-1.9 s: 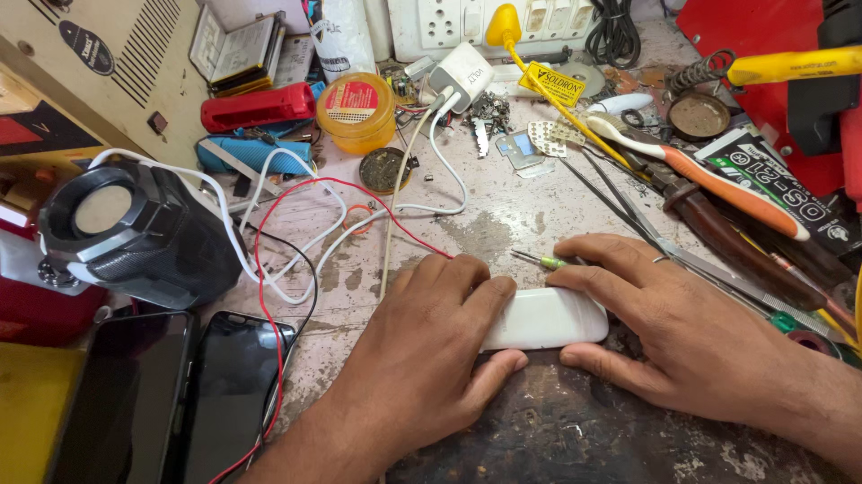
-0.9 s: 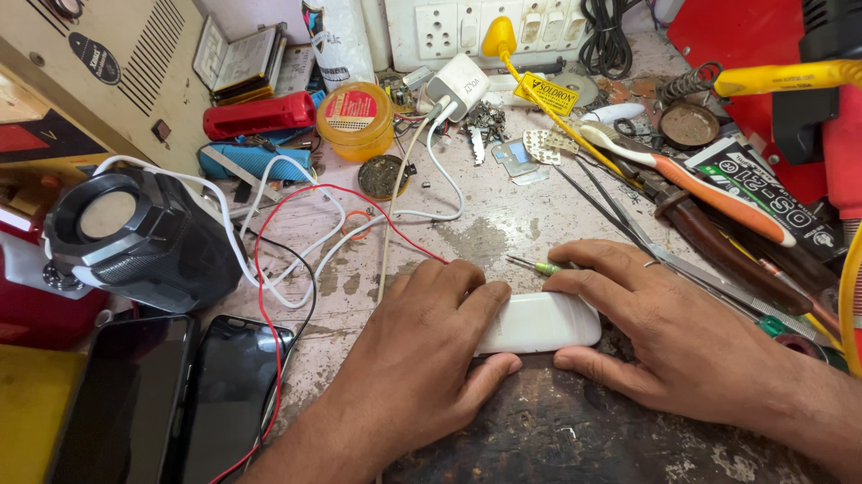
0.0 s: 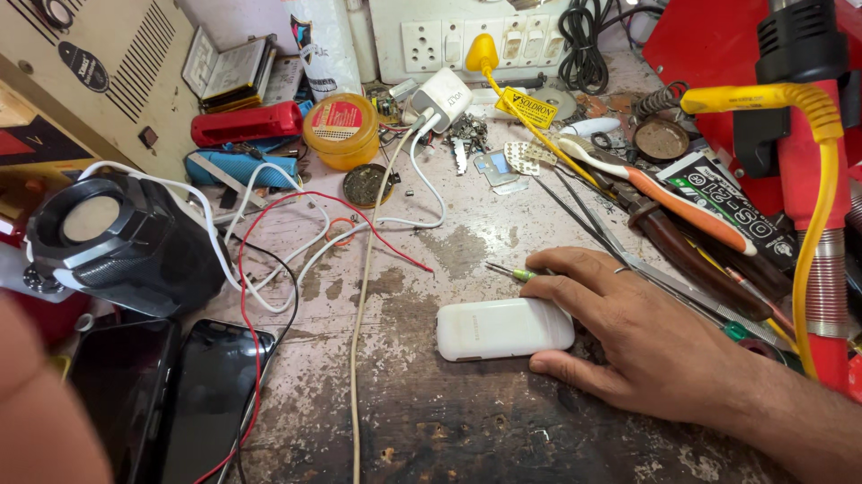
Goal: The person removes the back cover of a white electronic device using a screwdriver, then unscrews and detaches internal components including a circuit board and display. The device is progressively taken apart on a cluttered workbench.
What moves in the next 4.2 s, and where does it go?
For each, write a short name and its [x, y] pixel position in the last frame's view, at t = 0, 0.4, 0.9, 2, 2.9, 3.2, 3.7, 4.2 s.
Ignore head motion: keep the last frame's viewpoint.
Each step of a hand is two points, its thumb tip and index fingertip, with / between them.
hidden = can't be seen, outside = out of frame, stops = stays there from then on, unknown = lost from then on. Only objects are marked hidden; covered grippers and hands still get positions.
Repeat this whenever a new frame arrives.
white and grey keypad phone: [505, 333] [505, 333] [505, 333] [528, 301] [493, 300] [495, 304] [506, 316] [507, 312]
white phone back cover: [505, 328] [505, 328] [505, 328] [527, 296] [501, 297] [504, 301] [515, 310] [515, 294]
left hand: [467, 305]/[376, 105] [494, 210]/[438, 93] [465, 241]/[408, 131] [495, 331]/[488, 288] [485, 286]/[451, 240] [487, 288]/[449, 244] [558, 368]/[463, 251] [532, 337]/[458, 252]
right hand: [541, 366]/[529, 287] [545, 364]/[536, 286] [533, 365]/[529, 277] [570, 332]/[554, 263] [564, 344]/[554, 320] [570, 349]/[558, 324] [563, 382]/[537, 298] [587, 376]/[540, 293]

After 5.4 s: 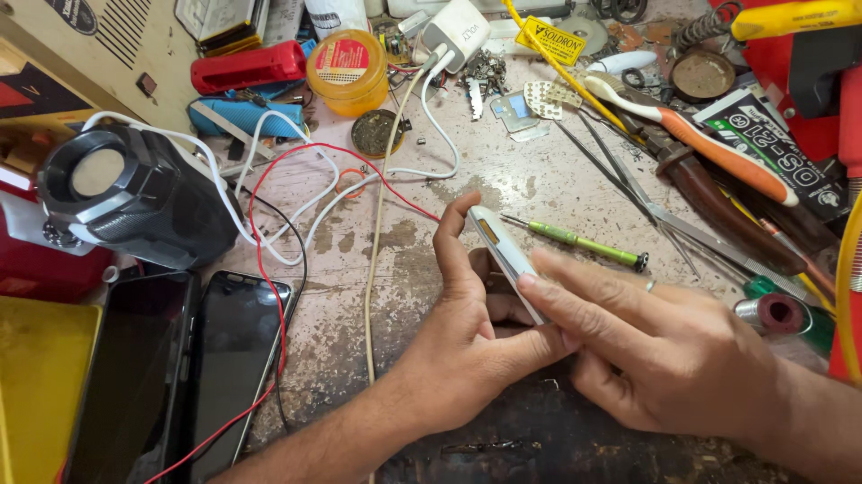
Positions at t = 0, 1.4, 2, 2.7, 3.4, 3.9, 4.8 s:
white and grey keypad phone: [509, 272] [508, 295] [518, 308] [531, 323] [523, 327] [551, 331] [565, 339]
white phone back cover: [516, 258] [572, 211] stops
green precision screwdriver: [576, 241] [564, 248] [658, 230] [602, 276] [573, 276] [589, 262] hidden
left hand: [567, 335]/[474, 195] [512, 329]/[513, 249] [538, 355]/[522, 241] [555, 370]/[541, 237] [548, 371]/[540, 244] [572, 284]/[590, 276] [584, 298]/[581, 278]
right hand: [592, 341]/[541, 285] [601, 275]/[610, 247] [668, 222]/[654, 213] [593, 303]/[605, 233] [579, 281]/[565, 225] [564, 288]/[542, 221] [572, 294]/[549, 235]

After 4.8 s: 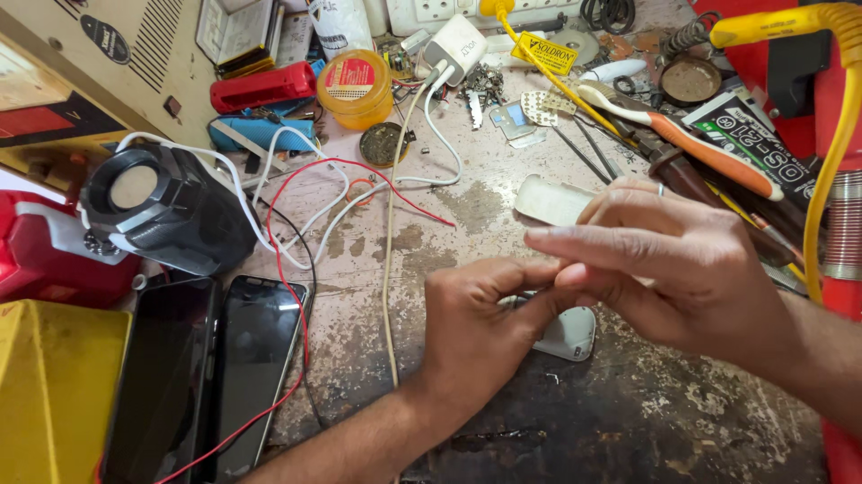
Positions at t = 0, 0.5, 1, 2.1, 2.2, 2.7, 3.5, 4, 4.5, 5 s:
white and grey keypad phone: [560, 331] [559, 330] [553, 331] [537, 322] [535, 325] [533, 323] [531, 321] [536, 279] [526, 311] [518, 312]
green precision screwdriver: hidden hidden hidden [578, 286] [563, 292] [573, 291] [571, 286] [646, 181] [624, 217] [607, 231]
left hand: [577, 291]/[573, 273] [543, 298]/[560, 173] [590, 292]/[564, 194] [544, 355]/[540, 271] [529, 371]/[525, 293] [532, 367]/[528, 280] [533, 369]/[534, 285] [520, 274]/[505, 270] [527, 352]/[517, 306] [523, 354]/[519, 272]
right hand: [564, 287]/[538, 231] [575, 289]/[550, 240] [564, 306]/[540, 254] [590, 301]/[566, 252] [610, 293]/[570, 246] [597, 313]/[572, 279] [596, 308]/[579, 278] [657, 185]/[689, 112] [626, 221]/[635, 150] [609, 238]/[614, 177]

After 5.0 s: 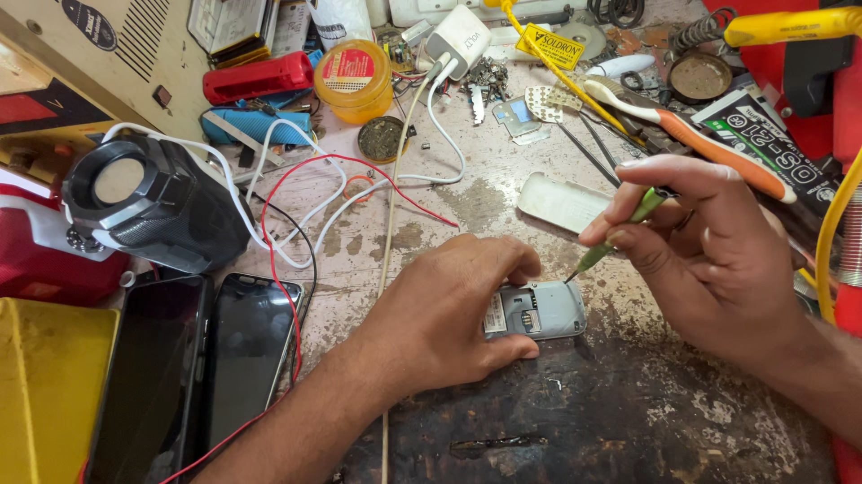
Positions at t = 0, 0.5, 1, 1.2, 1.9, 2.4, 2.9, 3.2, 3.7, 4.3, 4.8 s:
white and grey keypad phone: [525, 312] [523, 312] [525, 313] [525, 311] [525, 312] [522, 315] [522, 312] [522, 313] [526, 314] [495, 270] [493, 236]
green precision screwdriver: [621, 231] [606, 263] hidden hidden hidden hidden [581, 268] [579, 271] [603, 259] [625, 183] [655, 193]
left hand: [529, 355]/[528, 272] [529, 352]/[529, 245] [531, 352]/[528, 244] [531, 351]/[529, 244] [533, 348]/[528, 244] [528, 355]/[529, 257] [529, 352]/[523, 285] [526, 349]/[523, 267] [529, 348]/[533, 244] [490, 244]/[495, 239] [524, 278]/[503, 208]
right hand: [622, 239]/[630, 176] [575, 289]/[585, 254] [617, 288]/[629, 257] [619, 279]/[602, 262] [620, 264]/[588, 254] [620, 276]/[603, 262] [638, 272]/[608, 250] [594, 303]/[557, 255] [628, 280]/[597, 243] [644, 198]/[639, 165] [641, 201]/[644, 184]

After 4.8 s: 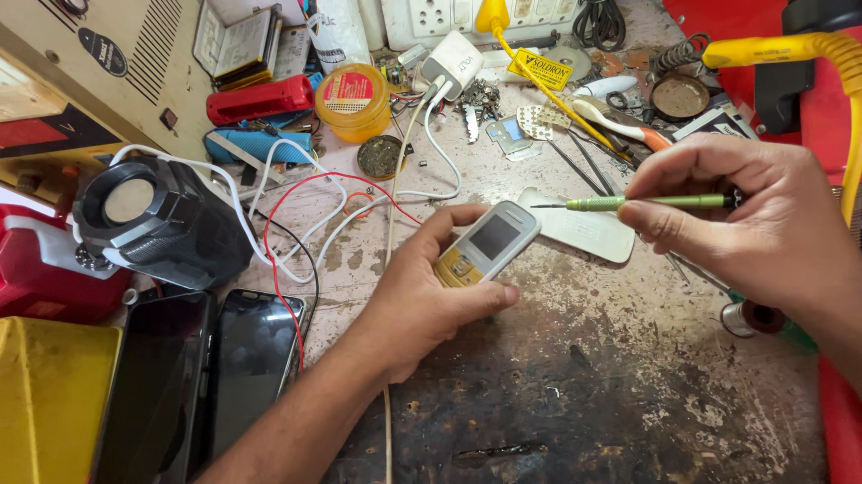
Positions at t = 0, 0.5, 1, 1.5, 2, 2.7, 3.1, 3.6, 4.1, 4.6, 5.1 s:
white and grey keypad phone: [486, 246] [492, 239] [523, 278] [517, 293] [519, 295] [481, 245] [474, 259] [483, 268] [518, 342] [513, 343] [513, 353]
green precision screwdriver: [640, 203] [657, 213] [643, 209] [624, 213] [594, 223] [593, 221] [581, 226] [646, 202] [670, 234] [636, 261] [596, 277]
left hand: [517, 286]/[495, 219] [508, 268]/[510, 194] [530, 300]/[522, 246] [538, 302]/[532, 271] [538, 305]/[532, 278] [491, 259]/[488, 224] [477, 256]/[480, 225] [518, 288]/[499, 213] [559, 341]/[564, 285] [556, 342]/[560, 287] [535, 332]/[529, 285]
right hand: [627, 211]/[629, 194] [649, 234]/[659, 204] [634, 221]/[646, 153] [596, 258]/[692, 126] [567, 278]/[633, 146] [566, 268]/[616, 156] [557, 277]/[591, 175] [616, 240]/[720, 124] [608, 272]/[755, 167] [577, 296]/[665, 223] [582, 301]/[599, 245]

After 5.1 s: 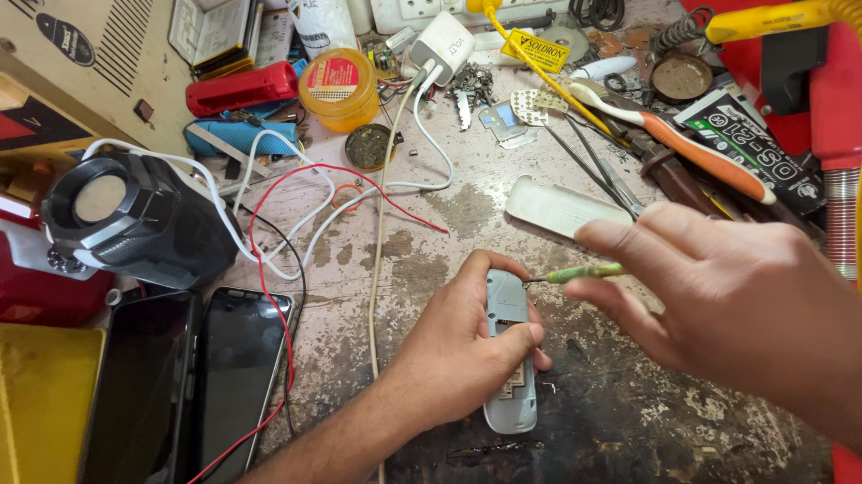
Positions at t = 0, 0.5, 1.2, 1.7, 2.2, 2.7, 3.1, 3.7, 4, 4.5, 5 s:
white and grey keypad phone: [509, 350] [506, 350] [508, 349] [507, 350] [509, 350] [508, 347] [496, 331] [513, 334] [539, 366] [539, 384] [533, 377]
green precision screwdriver: [593, 272] [564, 276] [579, 268] [576, 264] [579, 265] [575, 260] [608, 216] [569, 269] [563, 295] stops
left hand: [532, 328]/[526, 281] [533, 329]/[525, 284] [534, 330]/[528, 282] [533, 329]/[525, 281] [533, 330]/[526, 280] [514, 332]/[521, 270] [510, 320]/[522, 258] [534, 329]/[546, 258] [520, 349]/[564, 245] [533, 347]/[544, 243] [518, 347]/[543, 232]
right hand: [578, 297]/[596, 238] [600, 297]/[577, 269] [604, 287]/[591, 238] [607, 281]/[603, 253] [606, 292]/[588, 247] [603, 277]/[591, 245] [606, 234]/[604, 202] [564, 289]/[548, 259] [567, 307]/[554, 273] [561, 315]/[546, 283] [560, 312]/[544, 278]

